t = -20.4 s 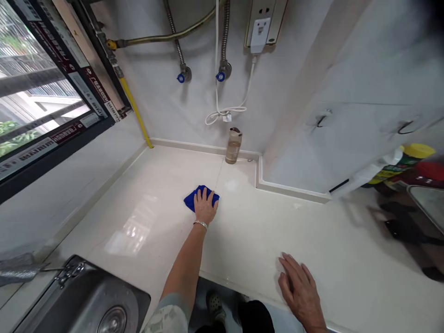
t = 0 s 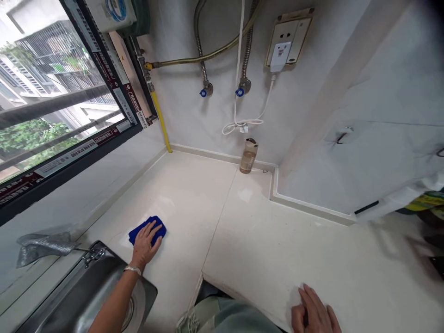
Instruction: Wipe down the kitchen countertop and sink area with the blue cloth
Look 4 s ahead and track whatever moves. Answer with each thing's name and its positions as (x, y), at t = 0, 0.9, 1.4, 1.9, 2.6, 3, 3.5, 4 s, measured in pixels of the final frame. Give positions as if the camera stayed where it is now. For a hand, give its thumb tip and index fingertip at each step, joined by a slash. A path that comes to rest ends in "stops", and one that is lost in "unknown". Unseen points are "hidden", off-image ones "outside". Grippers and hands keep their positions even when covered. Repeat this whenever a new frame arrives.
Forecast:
blue cloth: (147, 231) (191, 263) (185, 308) (187, 308) outside outside outside outside
left hand: (159, 238)/(161, 227) (204, 266)/(204, 250) (195, 325)/(207, 301) (199, 308)/(196, 286) outside/(184, 311) outside outside outside/(178, 312)

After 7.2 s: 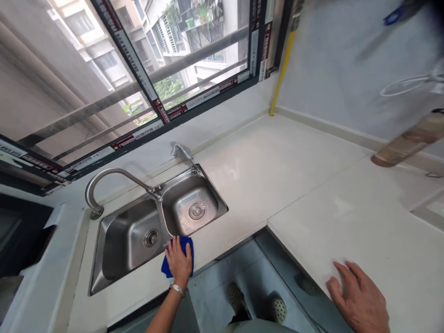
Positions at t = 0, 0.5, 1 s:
blue cloth: (178, 256) (236, 225) (240, 208)
left hand: (186, 245)/(178, 236) (250, 226)/(246, 211) (253, 205)/(250, 195)

